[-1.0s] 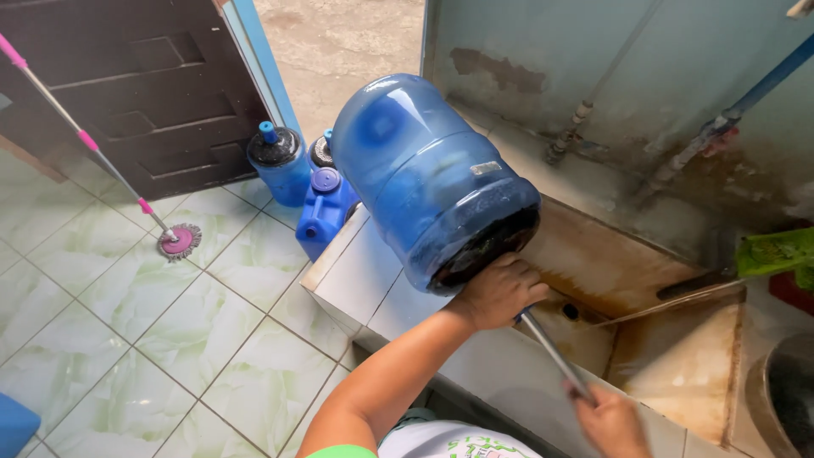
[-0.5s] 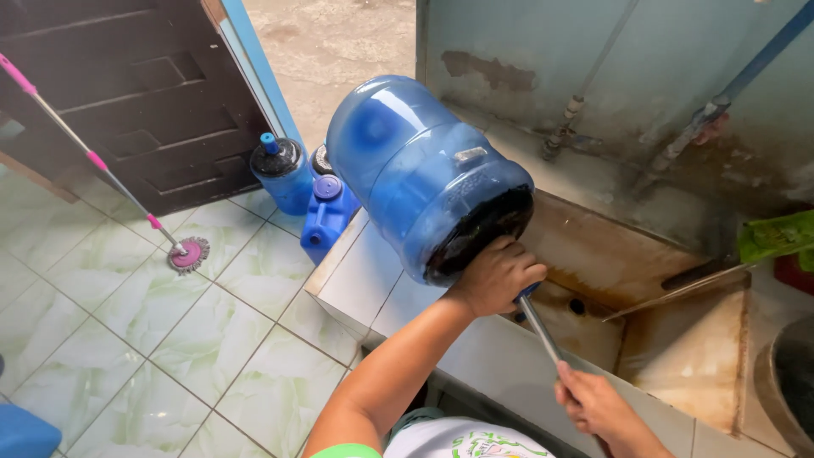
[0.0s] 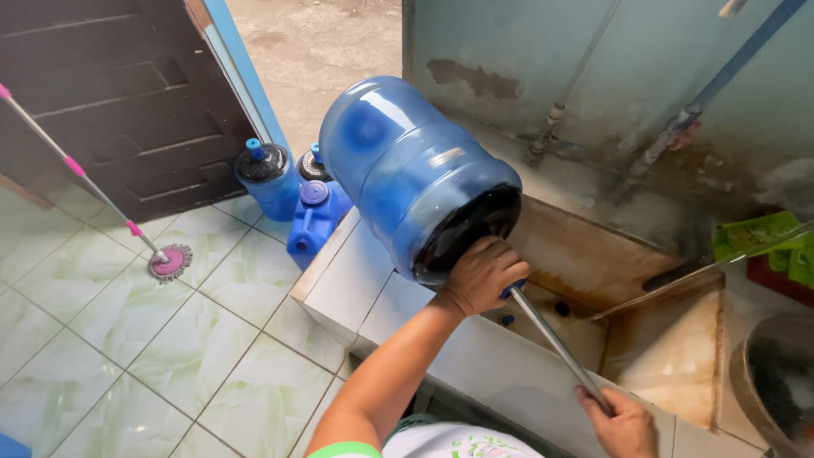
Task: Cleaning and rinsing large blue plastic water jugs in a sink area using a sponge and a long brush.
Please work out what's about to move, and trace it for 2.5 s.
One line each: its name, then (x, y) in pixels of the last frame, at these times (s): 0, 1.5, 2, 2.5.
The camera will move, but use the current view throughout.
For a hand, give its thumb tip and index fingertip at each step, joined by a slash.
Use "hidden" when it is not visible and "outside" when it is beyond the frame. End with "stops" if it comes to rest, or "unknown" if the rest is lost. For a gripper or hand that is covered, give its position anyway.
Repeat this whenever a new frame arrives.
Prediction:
large blue water jug: (420, 178) (420, 189) (437, 187) (443, 175)
long metal brush with red handle: (553, 341) (563, 353) (577, 344) (566, 318)
left hand: (513, 289)/(523, 270) (516, 298)/(538, 274) (517, 299)/(532, 283) (531, 273)/(540, 257)
right hand: (581, 394)/(595, 407) (591, 413)/(596, 417) (610, 388)/(620, 396) (617, 322)/(568, 291)

